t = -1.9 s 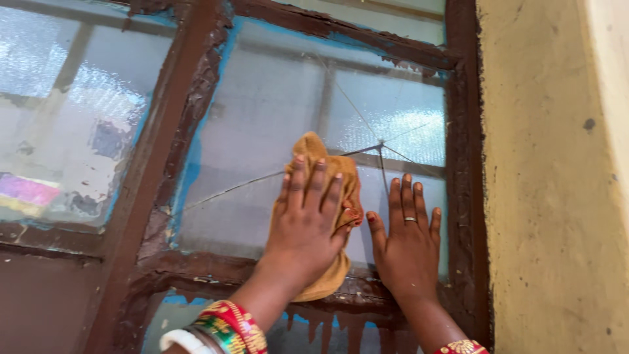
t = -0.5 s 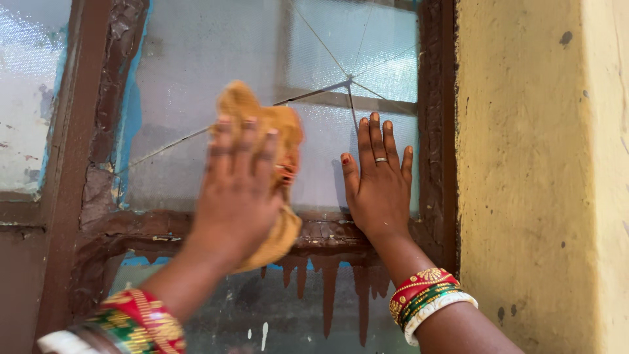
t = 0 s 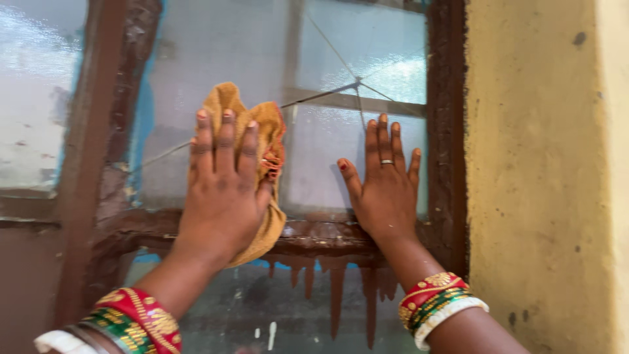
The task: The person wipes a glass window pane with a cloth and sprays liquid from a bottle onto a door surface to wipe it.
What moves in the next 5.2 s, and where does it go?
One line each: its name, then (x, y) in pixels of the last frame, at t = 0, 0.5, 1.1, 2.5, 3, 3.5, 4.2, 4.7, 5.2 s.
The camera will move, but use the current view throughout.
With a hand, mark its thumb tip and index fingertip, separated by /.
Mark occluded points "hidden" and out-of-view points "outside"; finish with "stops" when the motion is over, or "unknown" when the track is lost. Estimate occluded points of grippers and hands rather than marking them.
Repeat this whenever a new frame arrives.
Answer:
orange-yellow cloth: (246, 169) (246, 170) (244, 170) (204, 187) (223, 206) (227, 239) (182, 223) (219, 249) (205, 245)
left hand: (271, 183)/(251, 124) (272, 180)/(250, 123) (268, 180)/(260, 123) (209, 205)/(203, 151) (231, 225)/(220, 171) (225, 226)/(220, 188) (192, 230)/(209, 202) (225, 252)/(206, 198) (183, 242)/(174, 207)
right hand: (344, 162)/(375, 123) (293, 162)/(328, 116) (297, 161)/(326, 120) (314, 162)/(326, 122) (297, 193)/(318, 151) (284, 271)/(307, 219) stops

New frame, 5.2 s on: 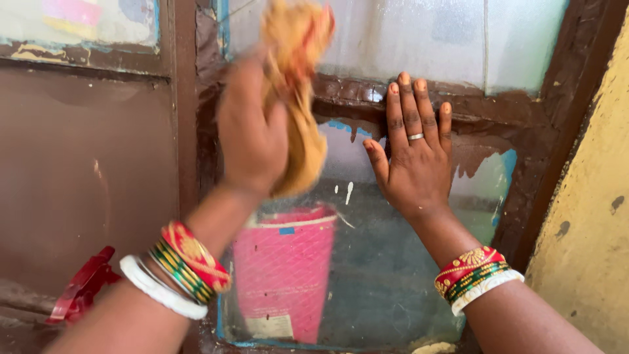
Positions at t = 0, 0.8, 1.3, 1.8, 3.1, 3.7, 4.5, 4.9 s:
orange-yellow cloth: (295, 96) (324, 192) (310, 186) (300, 221) (265, 221) (269, 193) (279, 187) (280, 222)
left hand: (274, 93)/(266, 51) (343, 210)/(335, 163) (336, 201)/(312, 158) (328, 233)/(303, 190) (297, 236)/(272, 202) (305, 211)/(277, 168) (311, 201)/(287, 163) (312, 243)/(287, 205)
right hand: (367, 139)/(395, 87) (357, 191)/(366, 140) (369, 193)/(401, 145) (369, 215)/(398, 173) (370, 225)/(394, 188) (366, 239)/(386, 203) (366, 203)/(394, 168) (369, 202)/(395, 169)

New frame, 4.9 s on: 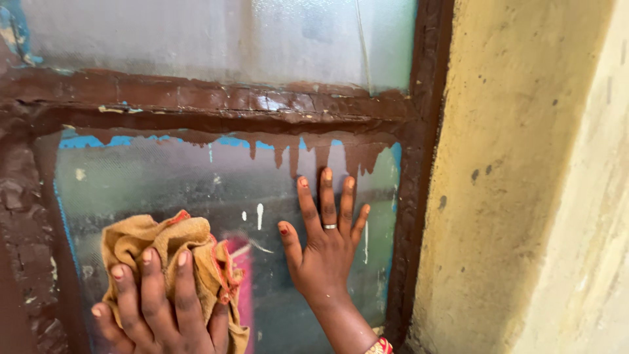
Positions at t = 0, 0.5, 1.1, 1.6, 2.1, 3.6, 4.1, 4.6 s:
orange-yellow cloth: (175, 275) (183, 242) (216, 274) (225, 260) (304, 251) (357, 235) (296, 253) (351, 250)
left hand: (224, 288)/(181, 251) (229, 252)/(191, 214) (234, 319)/(182, 230) (195, 351)/(195, 244) (199, 256)/(178, 208) (199, 256)/(131, 220) (197, 256)/(130, 219) (199, 276)/(136, 241)
right hand: (281, 220)/(302, 180) (285, 221)/(302, 181) (259, 262)/(266, 220) (207, 304)/(255, 242) (282, 248)/(330, 210) (324, 244)/(361, 201) (262, 270)/(289, 215) (320, 251)/(356, 212)

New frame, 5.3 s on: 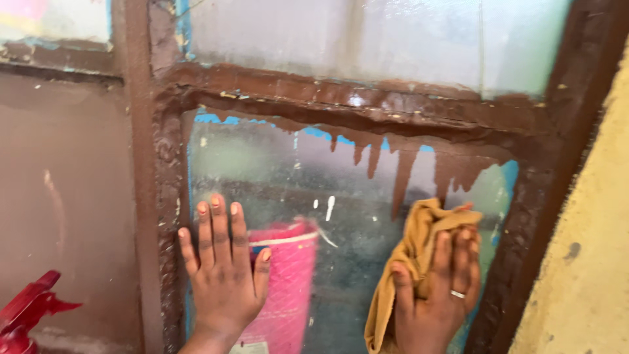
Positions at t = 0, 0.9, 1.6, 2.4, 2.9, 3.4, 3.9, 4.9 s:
orange-yellow cloth: (425, 270) (142, 195) (116, 187) (91, 182) (89, 187) (91, 221) (70, 276) (23, 211)
amber spray bottle with red trigger: (27, 320) (27, 320) (27, 320) (27, 320) (27, 320) (27, 320) outside outside
left hand: (267, 249)/(231, 206) (79, 194)/(61, 132) (83, 190)/(70, 144) (43, 231)/(50, 177) (106, 283)/(111, 261) outside/(71, 271) (19, 351)/(64, 272) outside
right hand: (395, 262)/(445, 234) (142, 193)/(134, 141) (121, 189)/(103, 151) (103, 180)/(82, 137) (106, 186)/(80, 147) (96, 234)/(79, 195) (81, 278)/(70, 235) (43, 214)/(18, 169)

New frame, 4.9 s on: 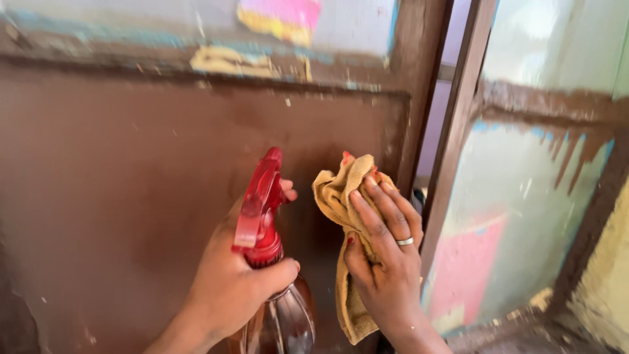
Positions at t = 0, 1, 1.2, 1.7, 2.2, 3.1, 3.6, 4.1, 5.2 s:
orange-yellow cloth: (359, 236) (362, 52) (367, 55) outside outside outside outside outside outside
amber spray bottle with red trigger: (270, 270) (230, 108) (230, 84) outside outside outside outside outside outside
left hand: (287, 266)/(281, 187) (259, 95)/(247, 53) (258, 65)/(248, 26) outside outside outside outside outside outside
right hand: (357, 236)/(354, 195) (344, 26)/outside (343, 29)/outside outside outside outside outside outside outside

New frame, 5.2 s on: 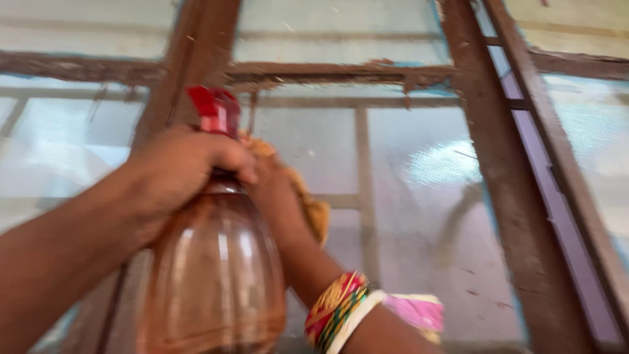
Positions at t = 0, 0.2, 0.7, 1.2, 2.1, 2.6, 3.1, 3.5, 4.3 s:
orange-yellow cloth: (293, 195) (323, 297) (459, 240) (347, 305) (421, 300) outside outside outside outside
amber spray bottle with red trigger: (214, 236) (236, 244) (276, 250) (259, 252) (228, 319) outside outside outside outside
left hand: (244, 169)/(253, 168) (261, 170)/(266, 154) (308, 194)/(307, 176) (295, 212)/(299, 184) (254, 257)/(263, 214) (238, 307)/(253, 249) outside/(263, 337) outside outside
right hand: (204, 200)/(214, 165) (215, 299)/(210, 248) (414, 225)/(419, 178) (271, 325)/(271, 254) (381, 272)/(402, 227) outside/(328, 330) outside outside outside

